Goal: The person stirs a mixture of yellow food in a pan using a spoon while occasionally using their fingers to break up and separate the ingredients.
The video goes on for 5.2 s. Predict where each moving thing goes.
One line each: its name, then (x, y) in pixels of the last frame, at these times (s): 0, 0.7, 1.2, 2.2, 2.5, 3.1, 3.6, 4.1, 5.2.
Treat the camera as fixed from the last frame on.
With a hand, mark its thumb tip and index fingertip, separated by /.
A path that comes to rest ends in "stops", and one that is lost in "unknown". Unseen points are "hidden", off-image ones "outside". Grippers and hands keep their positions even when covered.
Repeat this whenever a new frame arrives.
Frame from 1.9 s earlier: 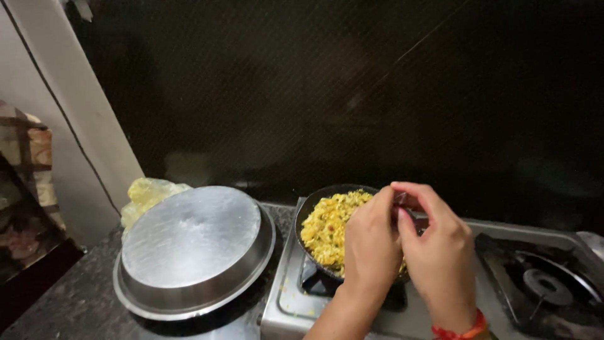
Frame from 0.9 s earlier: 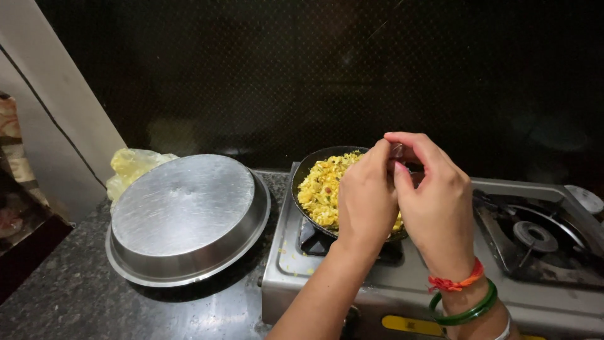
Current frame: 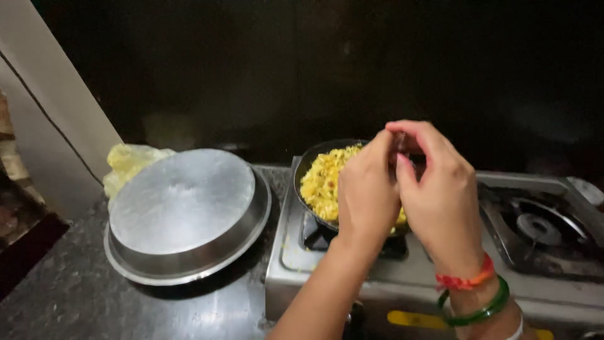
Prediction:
metal spoon: (400, 143) (387, 137) (389, 136) (372, 120) (373, 134) (363, 148) (363, 157) (387, 145) (375, 156)
left hand: (402, 154)/(399, 142) (387, 149)/(385, 136) (386, 147)/(384, 137) (363, 107)/(357, 102) (300, 72)/(320, 74) (303, 78)/(327, 77) (315, 82)/(338, 84) (316, 87)/(336, 87) (321, 97)/(338, 94)
right hand: (401, 155)/(394, 124) (386, 146)/(381, 116) (385, 142)/(386, 116) (409, 124)/(399, 122) (406, 137)/(395, 132) (398, 145)/(383, 144) (391, 159)/(380, 152) (422, 144)/(404, 131) (399, 153)/(407, 159)

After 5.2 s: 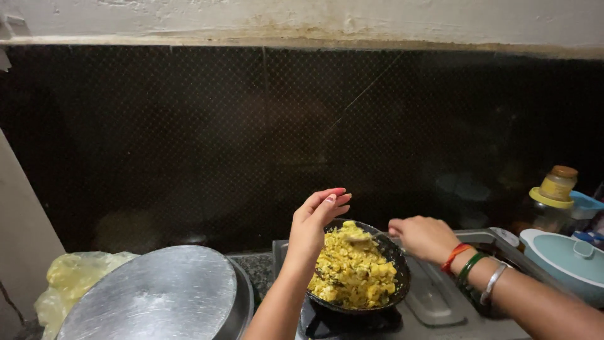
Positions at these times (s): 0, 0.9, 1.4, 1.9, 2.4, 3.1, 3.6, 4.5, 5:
metal spoon: (371, 236) (377, 259) (386, 236) (385, 282) (372, 238) (358, 218) (341, 232) (338, 219) (320, 251)
left hand: (331, 196)/(341, 191) (327, 200)/(336, 193) (326, 202)/(335, 195) (325, 200)/(335, 195) (325, 199)/(335, 194) (318, 185)/(328, 181) (305, 193)/(316, 188) (308, 192)/(317, 187) (301, 196)/(311, 191)
right hand: (393, 232)/(398, 235) (385, 248)/(391, 254) (408, 235)/(408, 227) (389, 275)/(397, 276) (398, 234)/(404, 248) (386, 216)/(377, 215) (357, 225)/(347, 230) (365, 209)/(351, 211) (330, 238)/(331, 241)

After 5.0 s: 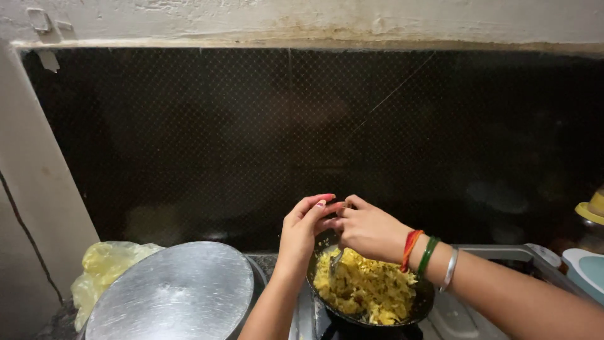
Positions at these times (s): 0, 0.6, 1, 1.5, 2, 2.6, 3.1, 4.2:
metal spoon: (337, 260) (385, 251) (359, 240) (381, 246) (399, 237) (400, 269) (385, 260) (381, 254)
left hand: (321, 203)/(331, 198) (324, 204)/(335, 199) (329, 206)/(341, 201) (330, 205)/(342, 202) (333, 206)/(344, 202) (335, 208)/(346, 204) stops
right hand: (348, 247)/(348, 251) (399, 238)/(393, 239) (393, 227)/(373, 225) (398, 245)/(383, 245) (436, 234)/(411, 223) (401, 261)/(404, 265) (407, 255)/(407, 256) (411, 250)/(412, 264)

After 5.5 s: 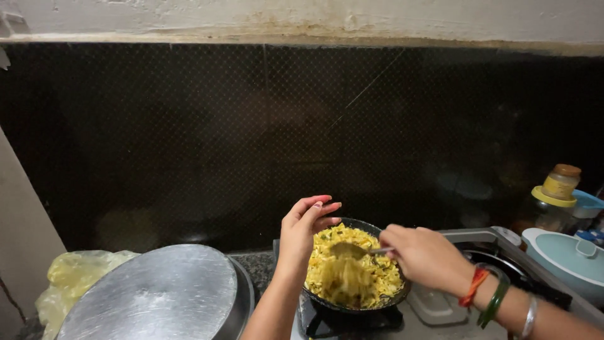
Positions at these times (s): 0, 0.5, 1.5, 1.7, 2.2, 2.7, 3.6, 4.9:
metal spoon: (362, 251) (363, 244) (363, 241) (366, 251) (358, 210) (358, 231) (356, 245) (371, 250)
right hand: (389, 253)/(388, 249) (391, 246)/(384, 243) (390, 222)/(382, 227) (399, 227)/(381, 231) (391, 204)/(377, 203) (390, 222)/(375, 221) (381, 239)/(382, 244) (389, 260)/(382, 259)

